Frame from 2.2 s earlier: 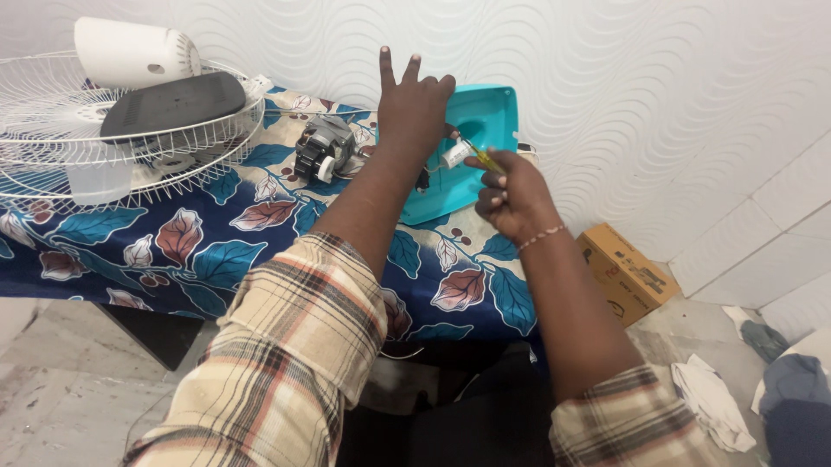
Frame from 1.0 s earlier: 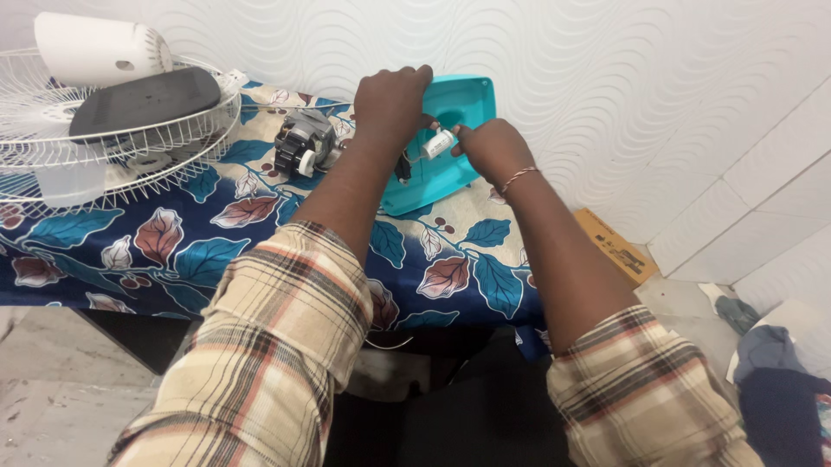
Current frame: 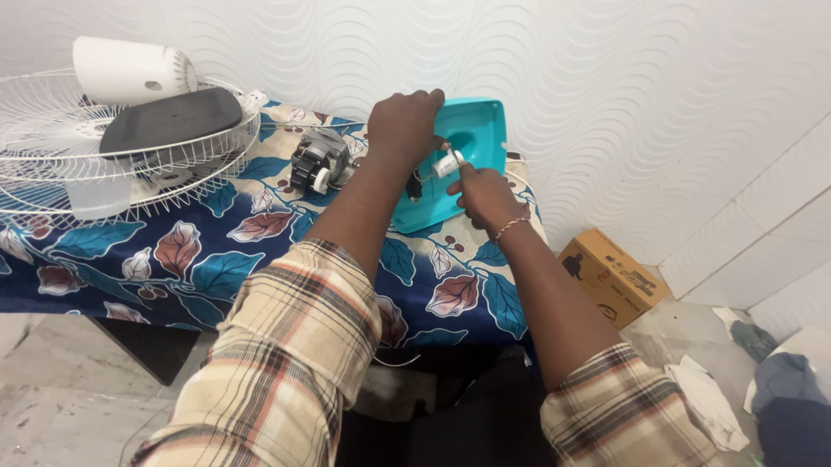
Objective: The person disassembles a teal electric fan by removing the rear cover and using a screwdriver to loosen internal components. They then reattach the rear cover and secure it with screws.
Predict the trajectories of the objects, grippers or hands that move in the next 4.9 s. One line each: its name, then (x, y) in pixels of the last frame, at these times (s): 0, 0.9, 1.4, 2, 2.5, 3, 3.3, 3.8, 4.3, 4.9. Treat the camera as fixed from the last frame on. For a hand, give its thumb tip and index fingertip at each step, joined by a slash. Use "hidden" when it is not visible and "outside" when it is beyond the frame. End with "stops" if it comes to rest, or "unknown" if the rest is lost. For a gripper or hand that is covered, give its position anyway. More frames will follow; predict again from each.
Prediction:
yellow screwdriver: (458, 161) (482, 162) (487, 161) (487, 163) (484, 163) (481, 165) (483, 167) (479, 166) (485, 163) (487, 166)
right hand: (466, 164)/(453, 194) (480, 166)/(493, 157) (494, 166)/(503, 158) (493, 166)/(502, 160) (488, 168)/(497, 160) (484, 165)/(485, 159) (478, 169)/(491, 158) (472, 175)/(480, 168) (480, 167)/(488, 155) (479, 168)/(498, 147)

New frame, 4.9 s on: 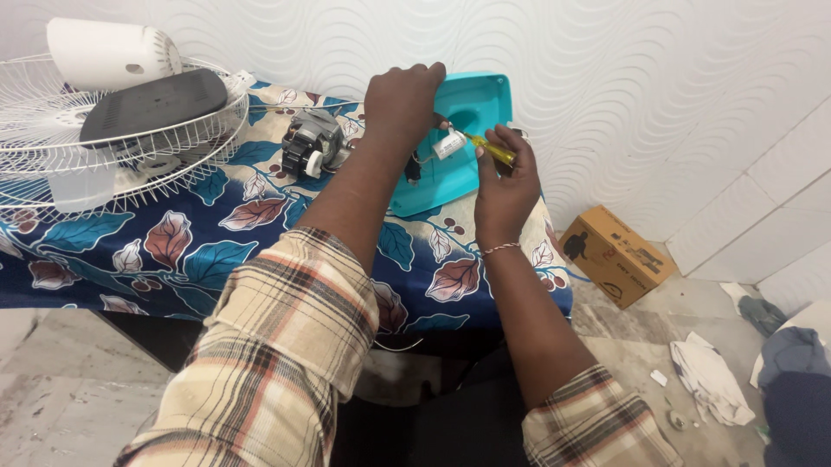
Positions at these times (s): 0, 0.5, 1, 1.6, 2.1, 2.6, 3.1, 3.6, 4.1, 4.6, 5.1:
teal fan base with stand: (452, 139) (453, 139) (453, 138) (451, 139) (451, 140) (456, 141) (469, 143) stops
yellow screwdriver: (486, 145) (480, 140) (487, 143) (485, 146) (483, 142) (504, 174) (494, 189) (487, 191) stops
left hand: (445, 125)/(432, 85) (446, 127)/(432, 86) (446, 127)/(432, 86) (443, 126)/(433, 85) (443, 127)/(431, 87) (449, 129)/(460, 65) (455, 121)/(454, 128) (465, 128)/(461, 130) (464, 122)/(459, 125) (461, 134)/(464, 135) (460, 121)/(455, 129)
right hand: (478, 148)/(498, 125) (472, 145)/(483, 124) (476, 132)/(482, 134) (479, 140)/(500, 125) (484, 152)/(485, 130) (512, 176)/(523, 168) (511, 191)/(518, 183) (505, 188)/(510, 183) stops

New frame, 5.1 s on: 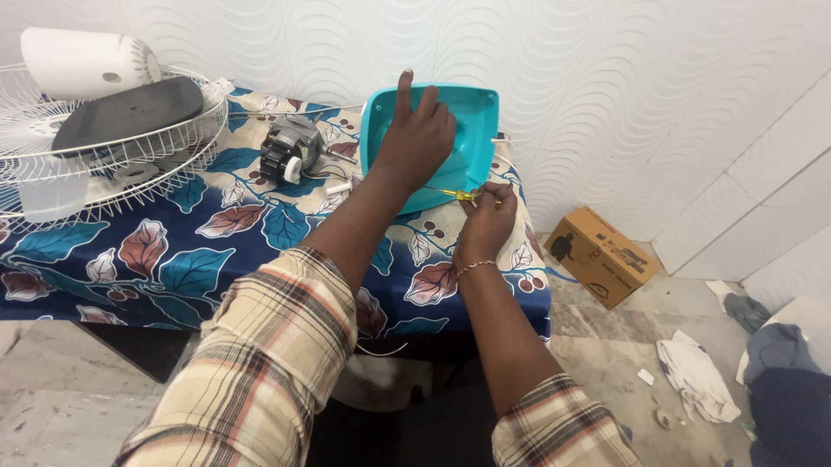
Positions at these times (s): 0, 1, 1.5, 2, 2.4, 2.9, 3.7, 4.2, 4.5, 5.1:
teal fan base with stand: (452, 150) (452, 150) (452, 150) (452, 150) (452, 150) (452, 150) (428, 146) stops
yellow screwdriver: (465, 196) (460, 197) (459, 199) (459, 200) (457, 200) (456, 201) (461, 194) (427, 191) (414, 196) (333, 212)
left hand: (436, 127)/(431, 135) (287, 193)/(285, 187) (272, 191)/(269, 187) (310, 225)/(304, 199) (305, 219)/(307, 210) (290, 208)/(291, 207) (397, 196)/(346, 145) (398, 217)/(390, 182) (393, 204)/(395, 193) (306, 180)/(293, 174)
right hand: (484, 192)/(486, 186) (482, 193)/(486, 187) (481, 195)/(486, 186) (481, 197)/(485, 188) (481, 196)/(485, 187) (481, 196)/(484, 186) (480, 189)/(494, 183) (454, 180)/(456, 175) (447, 182)/(446, 176) (455, 182)/(444, 180)

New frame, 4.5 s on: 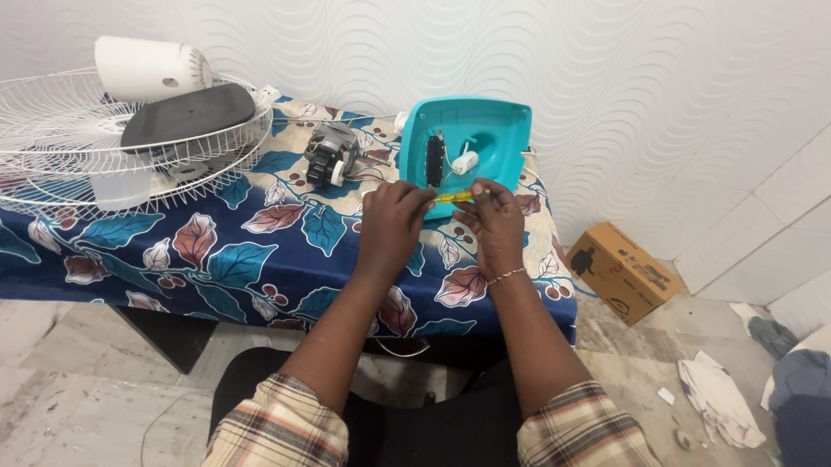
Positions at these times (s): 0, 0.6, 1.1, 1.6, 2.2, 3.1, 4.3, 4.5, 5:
teal fan base with stand: (464, 156) (464, 156) (464, 156) (441, 120) (449, 87) (486, 137) (478, 134) (488, 135) (491, 128)
yellow screwdriver: (453, 197) (372, 210) (382, 207) (374, 199) stops
left hand: (429, 205)/(431, 195) (346, 180)/(333, 174) (358, 172)/(343, 159) (414, 124)/(382, 86) (438, 138)/(418, 66) (483, 168)/(478, 125) (426, 132)/(425, 143) (410, 124)/(391, 119) (410, 133)/(394, 114)
right hand: (480, 187)/(478, 182) (487, 188)/(475, 186) (472, 188)/(464, 187) (484, 161)/(475, 161) (493, 149)/(487, 152) (490, 148)/(503, 132) (448, 169)/(479, 125) (476, 168)/(492, 152) (486, 164)/(499, 147)

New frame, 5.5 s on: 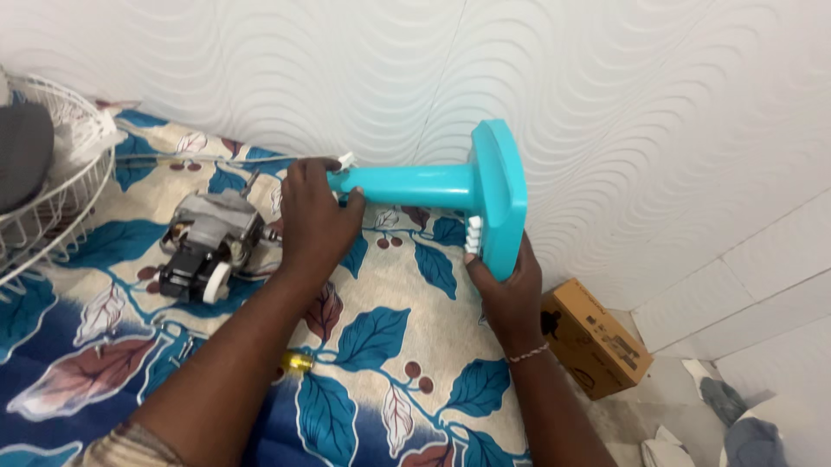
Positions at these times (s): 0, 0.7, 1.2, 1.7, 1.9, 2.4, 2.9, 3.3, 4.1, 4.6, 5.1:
teal fan base with stand: (478, 195) (490, 192) (495, 195) (493, 194) (496, 192) (496, 192) (503, 198) (510, 193) (515, 186) stops
left hand: (357, 195)/(335, 168) (366, 204)/(360, 165) (372, 204)/(356, 164) (365, 198)/(346, 168) (367, 198)/(345, 167) (368, 195)/(343, 158) (367, 202)/(360, 162) (377, 207)/(362, 174) (369, 203)/(358, 173) (381, 212)/(361, 195) (378, 211)/(354, 191)
right hand: (470, 256)/(486, 227) (484, 253)/(504, 227) (503, 247)/(526, 222) (504, 244)/(525, 221) (506, 244)/(527, 221) (509, 243)/(532, 219) (511, 248)/(535, 229) (534, 250)/(580, 219) (360, 203)/(372, 171) (387, 193)/(387, 172) (384, 193)/(393, 162)

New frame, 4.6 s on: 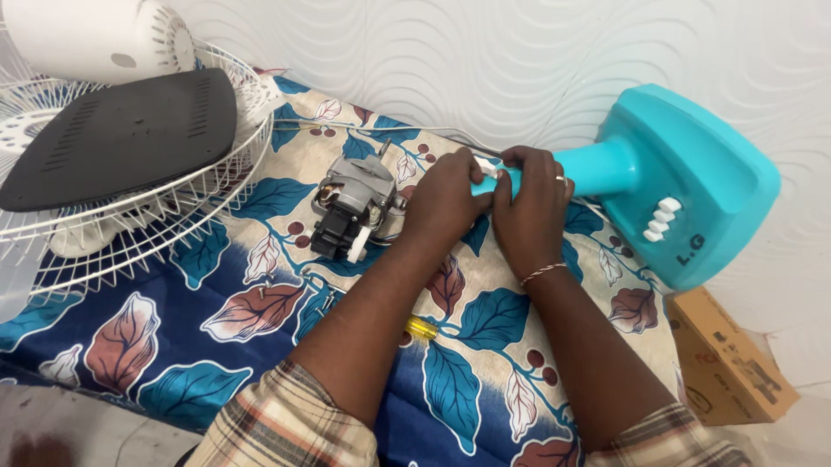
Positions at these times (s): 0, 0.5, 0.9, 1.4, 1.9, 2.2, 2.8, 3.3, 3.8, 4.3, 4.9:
left hand: (491, 197)/(471, 178) (489, 195)/(465, 173) (491, 182)/(462, 162) (489, 188)/(470, 176) (491, 180)/(464, 158) (492, 184)/(478, 143) (490, 181)/(471, 131) (489, 190)/(478, 143) (489, 185)/(472, 133) (488, 185)/(478, 149) (495, 193)/(477, 142)
right hand: (504, 178)/(507, 155) (501, 177)/(515, 144) (496, 180)/(519, 138) (495, 184)/(518, 140) (496, 183)/(514, 142) (496, 181)/(508, 144) (492, 176)/(508, 145) (501, 175)/(498, 150) (491, 173)/(496, 149) (492, 170)/(498, 143) (503, 163)/(499, 142)

